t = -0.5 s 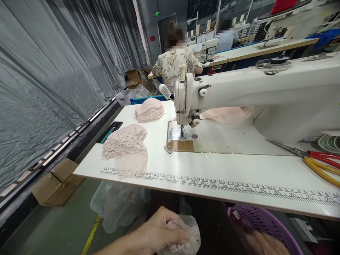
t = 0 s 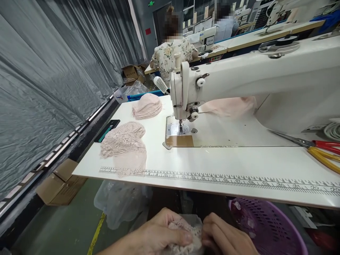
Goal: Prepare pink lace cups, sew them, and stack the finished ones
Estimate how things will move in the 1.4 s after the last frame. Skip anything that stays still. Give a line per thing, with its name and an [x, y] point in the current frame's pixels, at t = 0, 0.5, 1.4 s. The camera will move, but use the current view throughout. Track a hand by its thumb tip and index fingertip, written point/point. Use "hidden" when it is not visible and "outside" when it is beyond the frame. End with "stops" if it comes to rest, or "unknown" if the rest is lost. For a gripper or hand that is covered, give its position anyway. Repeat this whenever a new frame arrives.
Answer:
pink lace cup with sheer mesh: [186, 235] [188, 243] [184, 245]
left hand: [196, 241]/[190, 241] [196, 245]/[185, 252] outside

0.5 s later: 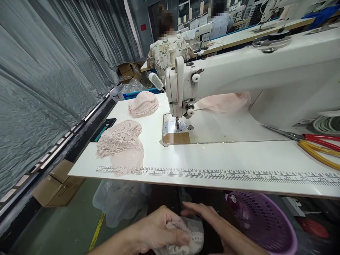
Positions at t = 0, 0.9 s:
left hand: [194, 239]/[183, 245] outside/[176, 252]
right hand: outside/[185, 217] [195, 251]/outside

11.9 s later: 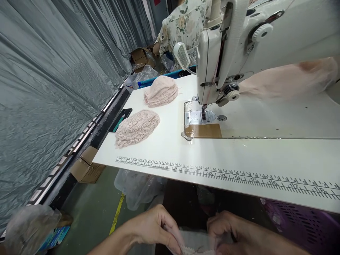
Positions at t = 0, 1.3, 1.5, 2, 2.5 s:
pink lace cup with sheer mesh: [197, 243] [201, 249] [199, 249] [198, 242] [194, 241]
left hand: outside/[185, 247] outside outside outside/[177, 249] [174, 253]/[173, 247]
right hand: outside outside outside outside/[218, 250] outside/[206, 247]

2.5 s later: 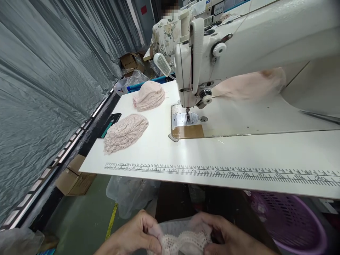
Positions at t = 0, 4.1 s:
pink lace cup with sheer mesh: [183, 239] [180, 252]
left hand: [163, 254]/[164, 249] outside
right hand: outside/[194, 242] outside

